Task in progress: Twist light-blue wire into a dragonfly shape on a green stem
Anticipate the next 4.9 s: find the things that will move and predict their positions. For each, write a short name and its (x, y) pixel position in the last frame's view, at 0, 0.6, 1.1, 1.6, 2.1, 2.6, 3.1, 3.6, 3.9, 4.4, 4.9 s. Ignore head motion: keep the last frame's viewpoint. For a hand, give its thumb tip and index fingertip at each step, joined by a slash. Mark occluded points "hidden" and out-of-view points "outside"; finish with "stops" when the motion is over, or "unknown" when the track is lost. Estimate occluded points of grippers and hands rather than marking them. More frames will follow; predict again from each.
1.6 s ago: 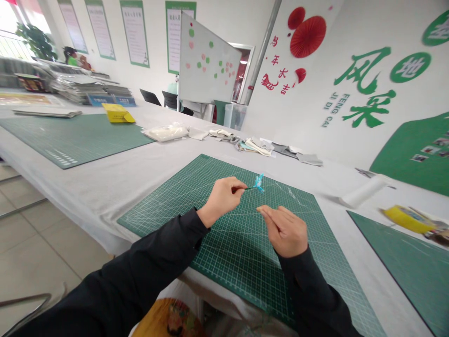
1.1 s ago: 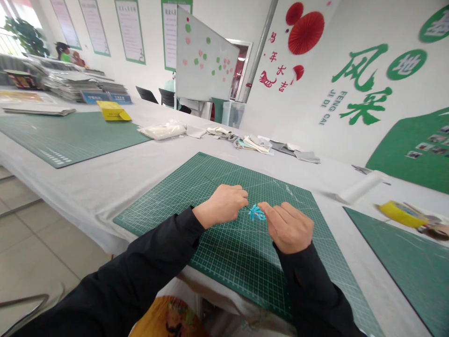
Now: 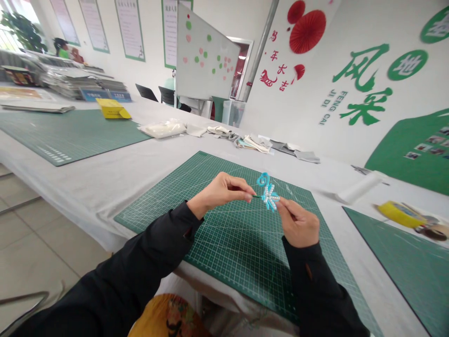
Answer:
light-blue wire ornament on green thread-wrapped stem: (267, 195) (254, 172) (263, 197) (263, 222) (274, 202) (263, 179) (258, 178) (264, 194) (259, 203) (263, 232) (272, 228)
left hand: (254, 200)/(256, 199) (249, 186)/(247, 183) (243, 195)/(244, 201) (243, 208)/(246, 215) (259, 206)/(261, 204) (255, 193)/(253, 190) (251, 191)/(250, 189) (244, 195)/(248, 200) (242, 204)/(242, 208) (245, 215)/(251, 225) (255, 220)/(261, 224)
right hand: (277, 202)/(270, 201) (265, 206)/(259, 202) (258, 208)/(255, 207) (272, 205)/(267, 202) (276, 205)/(266, 203) (269, 205)/(262, 202) (262, 208)/(259, 204) (259, 207)/(257, 207) (260, 208)/(255, 207) (265, 214)/(259, 217) (266, 213)/(260, 216)

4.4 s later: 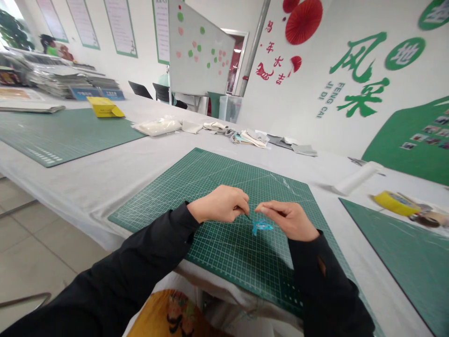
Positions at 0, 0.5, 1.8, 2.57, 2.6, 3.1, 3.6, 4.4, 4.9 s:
light-blue wire ornament on green thread-wrapped stem: (259, 226) (267, 222) (256, 174) (247, 168) (247, 166) (234, 158) (237, 162) (242, 162) (238, 161)
left hand: (241, 210)/(247, 219) (250, 214)/(256, 218) (245, 186)/(246, 184) (237, 178)/(240, 176) (236, 177)/(240, 175) (229, 173)/(230, 170) (231, 176)/(232, 174) (235, 175)/(237, 173) (233, 174)/(234, 171)
right hand: (261, 208)/(254, 211) (261, 207)/(256, 210) (259, 201)/(251, 197) (255, 202)/(247, 202) (255, 202)/(247, 203) (266, 204)/(257, 209) (304, 191)/(287, 194) (276, 191)/(268, 194) (267, 196)/(262, 200)

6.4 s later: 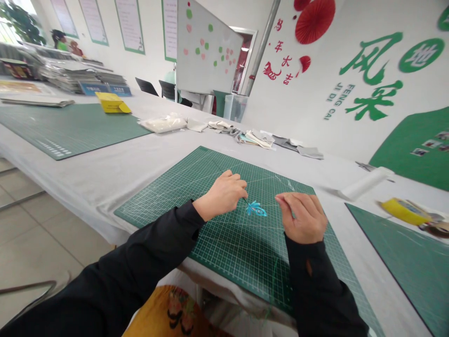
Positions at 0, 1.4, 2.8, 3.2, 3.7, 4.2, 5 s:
light-blue wire ornament on green thread-wrapped stem: (254, 208) (253, 165) (264, 219) (271, 206) (258, 165) (255, 169) (253, 169)
left hand: (240, 195)/(242, 202) (248, 179)/(247, 175) (247, 204)/(250, 210) (259, 206)/(262, 205) (250, 180)/(249, 177) (244, 179)/(246, 178) (245, 181)/(247, 178)
right hand: (279, 199)/(279, 199) (274, 197)/(273, 201) (282, 199)/(281, 199) (282, 196)/(280, 198) (269, 200)/(267, 202) (263, 205)/(261, 207) (260, 207)/(257, 209)

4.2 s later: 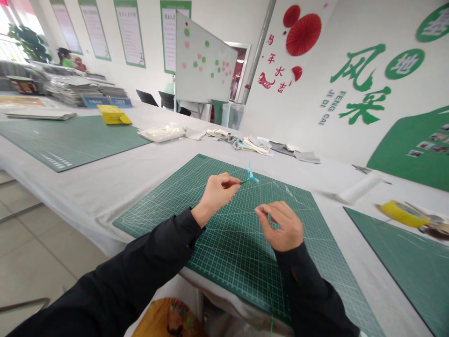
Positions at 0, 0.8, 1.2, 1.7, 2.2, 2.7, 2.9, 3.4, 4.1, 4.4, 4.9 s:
light-blue wire ornament on green thread-wrapped stem: (250, 176) (249, 176) (255, 187) (255, 216) (266, 211) (256, 179) (254, 176) (253, 175) (252, 176) (254, 180) (257, 203)
left hand: (241, 186)/(243, 185) (242, 188)/(243, 185) (238, 191)/(243, 194) (240, 205)/(242, 210) (253, 211)/(257, 211) (249, 193)/(249, 190) (248, 191)/(247, 187) (247, 191)/(248, 184) (245, 190)/(245, 188) (244, 191)/(245, 189) (240, 200)/(241, 205)
right hand: (259, 211)/(257, 214) (256, 214)/(253, 215) (256, 215)/(253, 216) (267, 206)/(264, 206) (276, 204)/(272, 206) (268, 205)/(265, 209) (265, 207)/(263, 211) (262, 209)/(260, 212) (259, 211)/(257, 213) (257, 212)/(255, 215) (261, 212)/(258, 211)

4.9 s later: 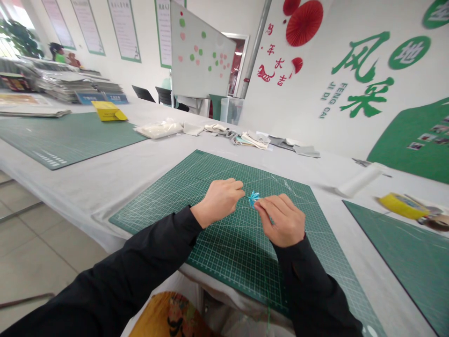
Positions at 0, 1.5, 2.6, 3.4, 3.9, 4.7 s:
light-blue wire ornament on green thread-wrapped stem: (254, 198) (258, 178) (253, 210) (257, 235) (266, 209) (263, 182)
left hand: (238, 195)/(238, 200) (249, 192)/(249, 189) (240, 202)/(242, 206) (241, 222)/(247, 232) (250, 211)/(255, 211) (254, 196)/(255, 193)
right hand: (258, 206)/(255, 205) (257, 205)/(255, 211) (260, 204)/(257, 205) (260, 215)/(256, 216) (268, 208)/(266, 211) (260, 203)/(259, 207)

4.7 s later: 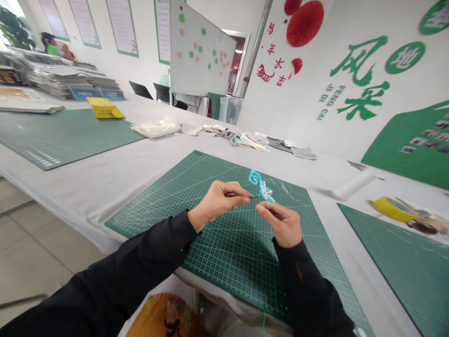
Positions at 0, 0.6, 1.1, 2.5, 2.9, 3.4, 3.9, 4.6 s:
light-blue wire ornament on green thread-wrapped stem: (262, 188) (252, 177) (253, 176) (204, 146) (209, 149) (241, 164) (272, 190) (273, 202)
left hand: (252, 202)/(253, 199) (247, 194)/(247, 192) (247, 191)/(246, 188) (211, 161)/(209, 160) (213, 162)/(211, 161) (237, 174)/(237, 175) (267, 199)/(265, 202) (262, 210)/(262, 209)
right hand: (257, 208)/(256, 212) (251, 202)/(249, 204) (250, 200)/(247, 204) unknown

